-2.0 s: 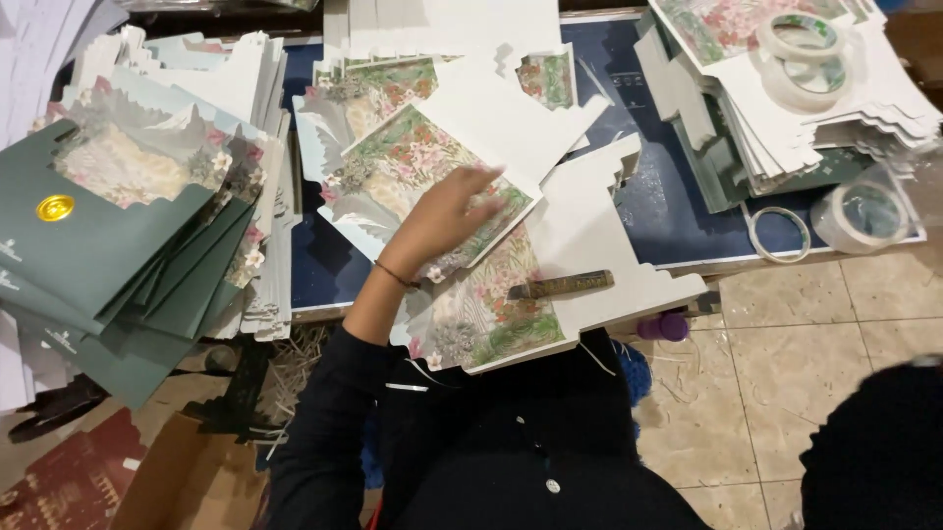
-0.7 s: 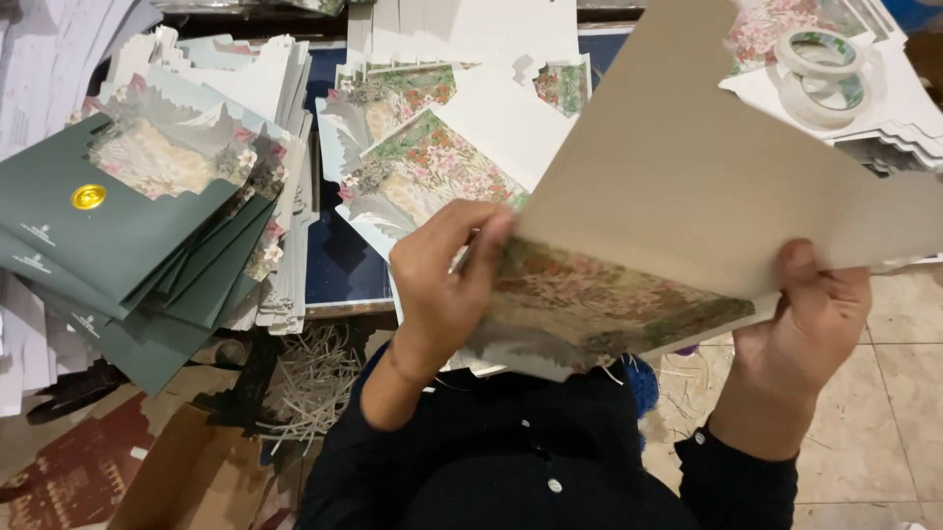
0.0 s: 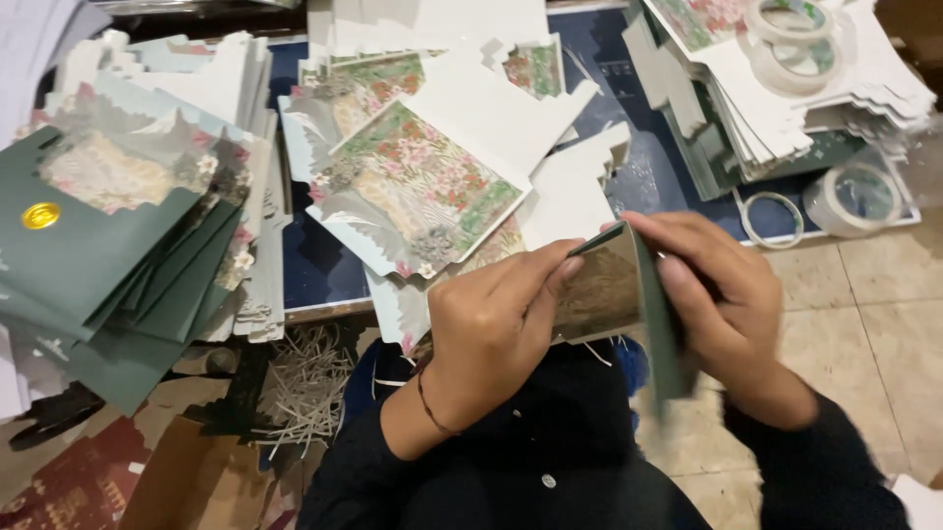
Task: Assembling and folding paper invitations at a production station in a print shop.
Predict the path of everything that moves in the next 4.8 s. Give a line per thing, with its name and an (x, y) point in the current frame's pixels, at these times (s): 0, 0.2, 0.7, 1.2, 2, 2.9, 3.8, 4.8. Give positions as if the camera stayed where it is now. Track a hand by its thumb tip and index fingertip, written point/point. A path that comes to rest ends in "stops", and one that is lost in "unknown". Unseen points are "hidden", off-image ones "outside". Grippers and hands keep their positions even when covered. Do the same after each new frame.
green floral invitation with gold seal: (637, 294) (611, 319) (602, 331) (645, 303) (634, 267) (628, 252) (492, 289) (506, 305)
left hand: (568, 264)/(575, 241) (578, 276)/(585, 253) (583, 297)/(590, 275) (587, 319)/(584, 270) (551, 317)/(565, 277) (536, 332)/(544, 267) (599, 260)/(567, 181) (626, 316)/(612, 237)
right hand: (669, 260)/(634, 219) (649, 241)/(630, 229) (639, 275)/(640, 256) (735, 213)/(733, 204) (621, 247)/(687, 195) (564, 315)/(558, 285) (597, 218)/(590, 185) (634, 252)/(624, 250)

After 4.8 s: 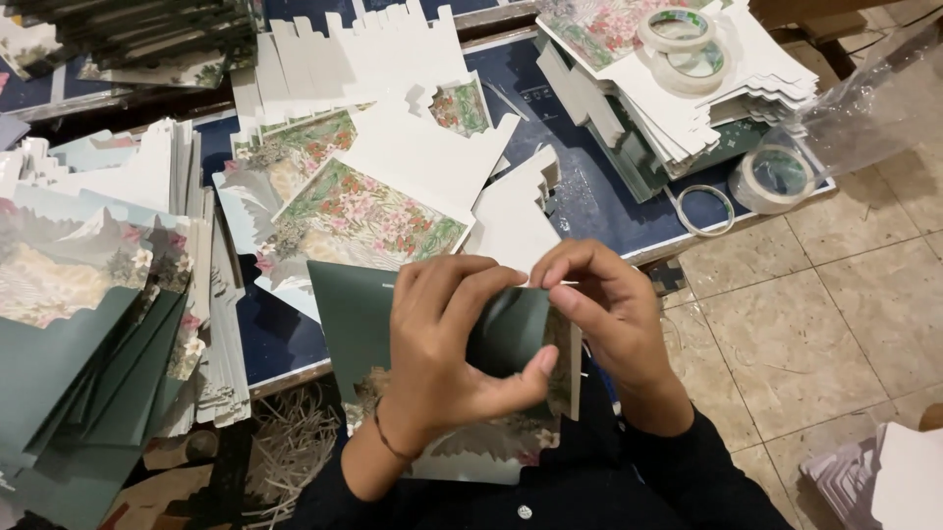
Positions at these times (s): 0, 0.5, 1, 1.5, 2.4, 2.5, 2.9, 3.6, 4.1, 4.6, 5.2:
green floral invitation with gold seal: (442, 361) (468, 342) (444, 330) (456, 352) (419, 311) (418, 310) (412, 298) (26, 287) (5, 313) stops
green floral invitation with gold seal: (383, 199) (383, 199) (383, 199) (383, 199) (383, 199) (383, 199) (383, 199) (383, 199) (267, 232) (241, 297) (497, 286)
unfolded floral invitation sheet with white flap: (309, 150) (309, 150) (309, 150) (309, 150) (309, 150) (309, 150) (309, 150) (309, 150) (309, 150) (339, 191) (384, 253)
left hand: (553, 352)/(525, 281) (528, 330)/(505, 283) (472, 302)/(449, 254) (451, 281)/(461, 250) (495, 312)/(512, 267) (497, 311)/(514, 265) (494, 302)/(512, 248) outside (159, 314)/(166, 291) (291, 287)/(310, 261) (385, 283)/(414, 256)
right hand: (555, 287)/(549, 284) (543, 323)/(537, 276) (523, 340)/(520, 280) (541, 340)/(527, 296) (531, 336)/(534, 250) (527, 336)/(535, 251) (507, 383)/(513, 250) (469, 266)/(452, 232) (432, 257)/(409, 261) (489, 347)/(455, 358) (608, 254)/(638, 217)

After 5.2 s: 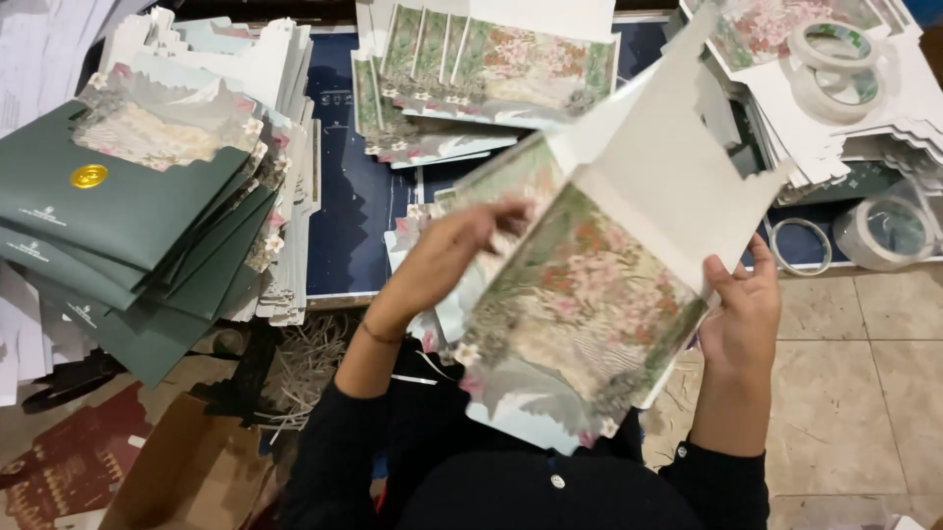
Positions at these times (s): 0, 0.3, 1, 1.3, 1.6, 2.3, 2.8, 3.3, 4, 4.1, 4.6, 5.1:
green floral invitation with gold seal: (619, 258) (665, 278) (753, 297) (789, 305) (856, 319) (674, 278) (703, 282) (748, 308) (741, 348) (743, 350) (761, 311) (733, 287)
unfolded floral invitation sheet with white flap: (494, 199) (568, 234) (620, 96) (539, 15) (526, 53) stops
left hand: (499, 227)/(526, 209) (534, 238)/(531, 171) (477, 60)/(487, 58) (430, 30)/(434, 50) (558, 71)/(563, 62) (549, 169)/(522, 218) (539, 238)/(594, 209) (669, 272)/(673, 256) (690, 308)/(698, 284) (699, 316)/(711, 285) (608, 330)/(634, 301) (605, 327)/(627, 291)
right hand: (711, 260)/(748, 231) (730, 274)/(762, 237) (870, 385)/(901, 345) unknown

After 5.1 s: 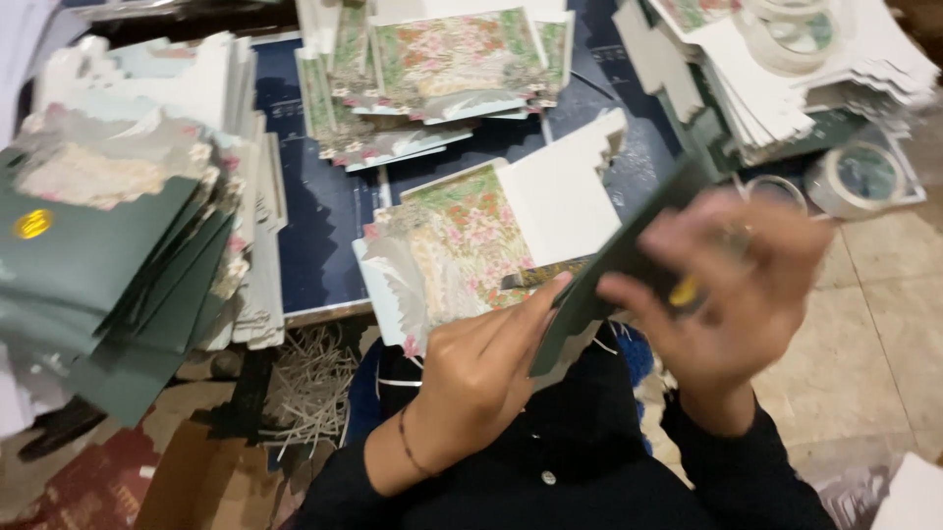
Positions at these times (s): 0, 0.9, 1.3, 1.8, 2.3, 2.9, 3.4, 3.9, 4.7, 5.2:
green floral invitation with gold seal: (626, 272) (611, 243) (604, 261) (495, 297) (504, 316) (514, 323) (510, 320) (510, 326) (513, 324) (500, 338)
left hand: (546, 317)/(559, 279) (510, 315)/(508, 250) (462, 291)/(459, 227) (675, 313)/(622, 217) (625, 280)/(605, 241) (635, 283)/(619, 255) (643, 285)/(622, 269) (627, 278)/(601, 256) (553, 242)/(562, 224) (555, 248)/(570, 229)
right hand: (604, 276)/(659, 228) (671, 230)/(637, 229) (805, 187)/(793, 158) (641, 231)/(645, 218) (638, 244)/(636, 239) (641, 253)/(643, 252) (644, 252)/(643, 254) (612, 280)/(629, 239) (593, 330)/(603, 277) (616, 334)/(605, 287)

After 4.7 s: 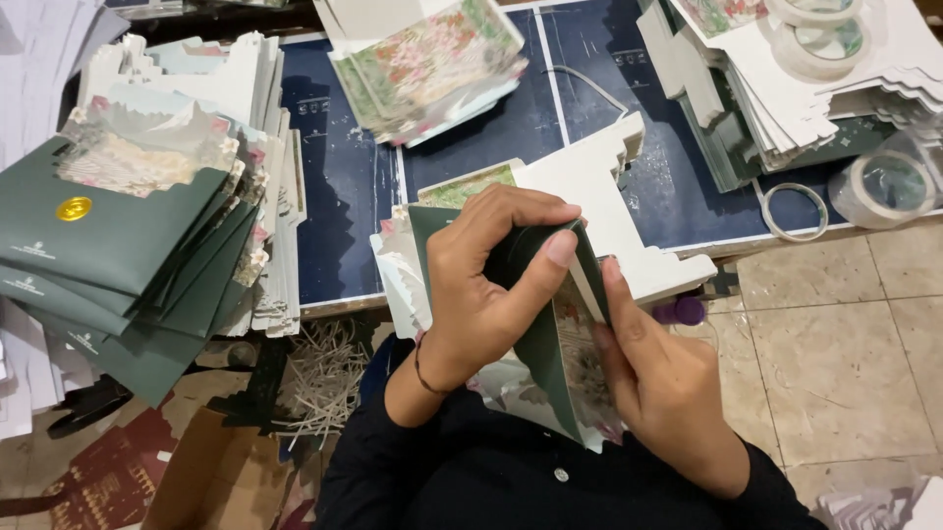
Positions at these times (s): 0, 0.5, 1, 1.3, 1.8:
green floral invitation with gold seal: (523, 317) (510, 330) (502, 324) (521, 278) (505, 275)
left hand: (564, 235)/(573, 219) (565, 241)/(581, 224) (555, 242)/(559, 210) (587, 290)/(635, 242) (596, 277)/(627, 236)
right hand: (602, 327)/(613, 274) (625, 332)/(615, 284) (603, 361)/(613, 253) (630, 314)/(652, 224) (607, 314)/(639, 228)

